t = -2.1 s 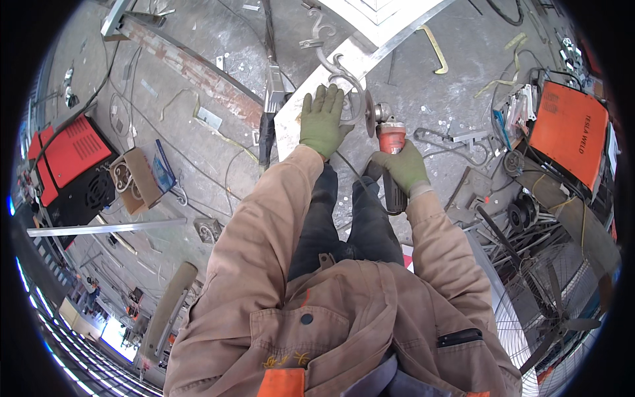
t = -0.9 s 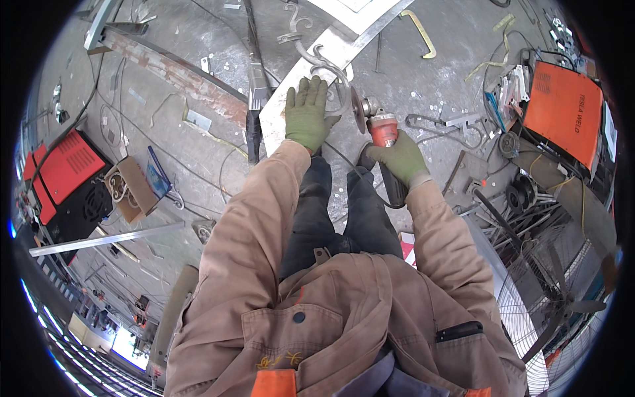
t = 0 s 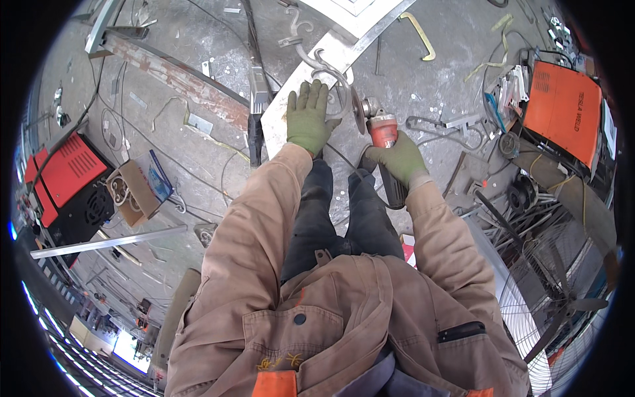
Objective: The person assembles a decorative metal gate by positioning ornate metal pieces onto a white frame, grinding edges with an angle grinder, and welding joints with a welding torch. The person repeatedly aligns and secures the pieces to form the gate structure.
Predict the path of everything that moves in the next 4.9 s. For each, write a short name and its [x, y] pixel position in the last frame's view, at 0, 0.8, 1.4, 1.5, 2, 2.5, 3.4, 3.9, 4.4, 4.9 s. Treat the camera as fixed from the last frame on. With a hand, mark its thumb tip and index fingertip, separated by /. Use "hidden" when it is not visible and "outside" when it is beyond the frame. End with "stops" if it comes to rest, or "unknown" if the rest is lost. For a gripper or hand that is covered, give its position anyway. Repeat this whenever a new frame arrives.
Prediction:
red and black angle grinder: [384, 139] [379, 144] [380, 144] [380, 147] [380, 142] [378, 144] [403, 164] [391, 154] [382, 138] [382, 139]
left hand: [337, 119]/[324, 84] [335, 120]/[323, 84] [335, 120]/[323, 84] [336, 120]/[323, 84] [335, 120]/[323, 84] [335, 120]/[323, 84] [303, 123]/[277, 95] [326, 126]/[311, 101] [334, 120]/[326, 89] unknown
right hand: [371, 152]/[387, 141] [366, 157]/[384, 149] [368, 160]/[386, 152] [368, 162]/[386, 153] [367, 156]/[384, 148] [365, 158]/[382, 151] [386, 170]/[393, 167] [376, 164]/[389, 154] [366, 151]/[383, 141] [368, 151]/[385, 140]

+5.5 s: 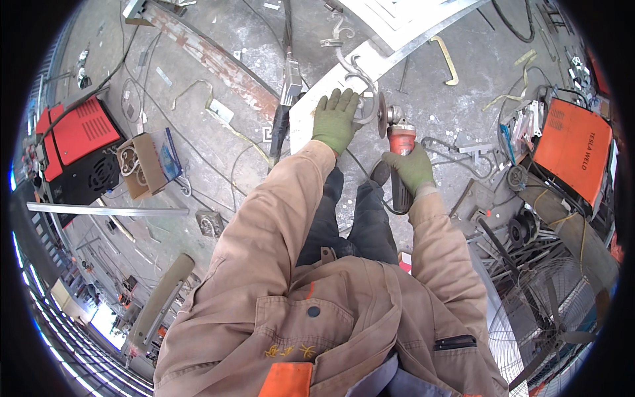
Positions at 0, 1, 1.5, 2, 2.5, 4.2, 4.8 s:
red and black angle grinder: [401, 148] [402, 157] [434, 185] [467, 209] [509, 204] [539, 93] [474, 72]
ornate silver metal scroll: [350, 69] [351, 70] [349, 69] [360, 133] [428, 194] [512, 98] [467, 145]
left hand: [358, 124]/[356, 94] [358, 124]/[355, 94] [361, 123]/[357, 87] [393, 176]/[377, 149] [449, 230]/[450, 206] [525, 122]/[506, 112] [481, 160]/[460, 156]
right hand: [386, 156]/[403, 149] [387, 164]/[402, 158] [417, 184]/[411, 184] [461, 191]/[446, 190] [499, 171]/[482, 171] [514, 93]/[506, 95] [462, 82]/[460, 88]

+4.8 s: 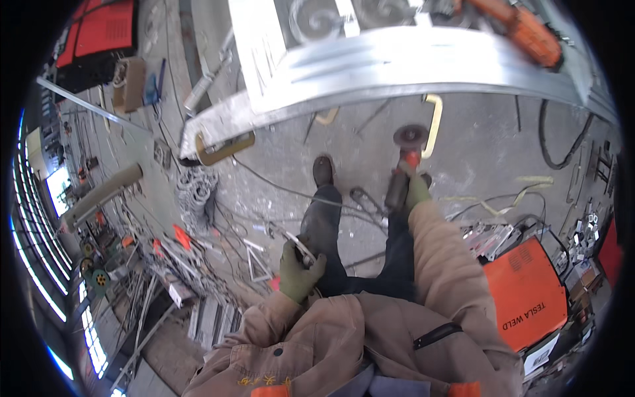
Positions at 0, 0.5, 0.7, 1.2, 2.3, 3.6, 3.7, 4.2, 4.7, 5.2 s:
red and black angle grinder: [407, 165] [365, 117] [360, 120] [362, 120] [362, 120] hidden hidden hidden hidden hidden
ornate silver metal scroll: [290, 239] [295, 246] [289, 246] [285, 225] [543, 266] hidden hidden hidden hidden hidden
left hand: [321, 258]/[304, 239] [320, 262]/[302, 242] [316, 263]/[297, 243] [320, 249]/[300, 227] [494, 329]/[529, 295] unknown
right hand: [399, 164]/[397, 168] [362, 115]/[373, 114] [358, 114]/[371, 116] [377, 124]/[390, 126] [547, 308]/[548, 287] unknown

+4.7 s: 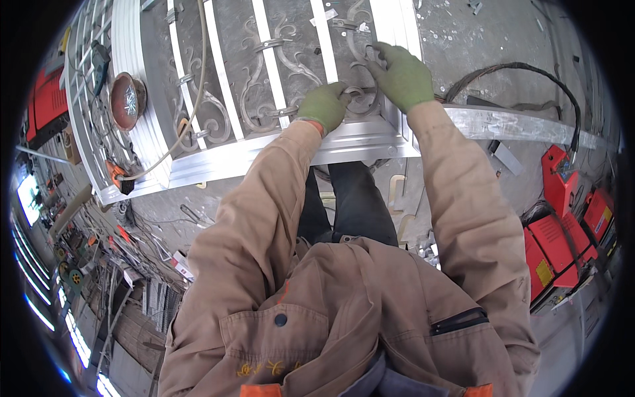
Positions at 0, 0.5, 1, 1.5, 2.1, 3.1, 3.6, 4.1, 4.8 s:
ornate silver metal scroll: [359, 58] [361, 67] [358, 74] [356, 71] [353, 67] [354, 65] [357, 68] stops
left hand: [351, 95]/[347, 90] [350, 95]/[345, 89] [322, 107]/[313, 88] [339, 107]/[330, 110] [339, 110]/[332, 114] [341, 108]/[337, 110] [337, 105]/[333, 112] stops
right hand: [367, 61]/[378, 43] [345, 49]/[366, 49] [340, 47]/[356, 50] [338, 50]/[356, 54] [337, 52]/[355, 54] [340, 51]/[357, 51] [340, 53]/[358, 54] [336, 56]/[352, 51] [336, 55]/[348, 51]

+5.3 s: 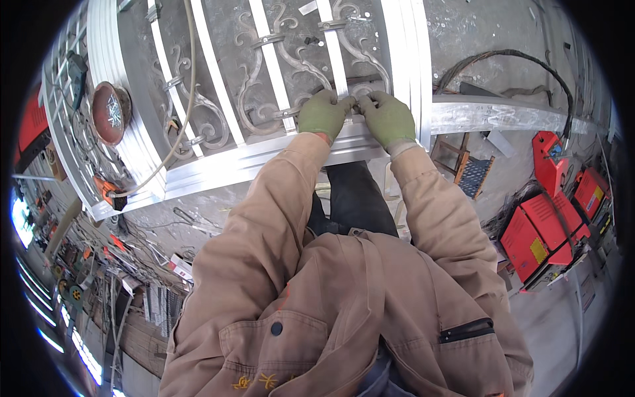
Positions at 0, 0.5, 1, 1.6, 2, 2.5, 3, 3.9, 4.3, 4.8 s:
ornate silver metal scroll: [359, 56] [358, 58] [356, 56] [357, 56] [357, 58] [366, 67] [369, 81] [373, 93] [372, 91] [370, 84]
left hand: [353, 100]/[334, 109] [352, 103]/[332, 110] [326, 24]/[316, 34] [327, 28]/[318, 37] [329, 28]/[311, 40] [380, 55]/[376, 46] [384, 76]/[375, 65] [387, 65]/[381, 63] [384, 70]/[377, 65] [387, 64]/[385, 51]
right hand: [364, 97]/[368, 96] [359, 106]/[362, 109] [358, 107]/[363, 110] [358, 108]/[365, 112] [357, 110]/[363, 113] [382, 100]/[372, 109] [385, 98]/[391, 111] [385, 96]/[438, 98] [382, 95]/[435, 98] [382, 93]/[433, 91]

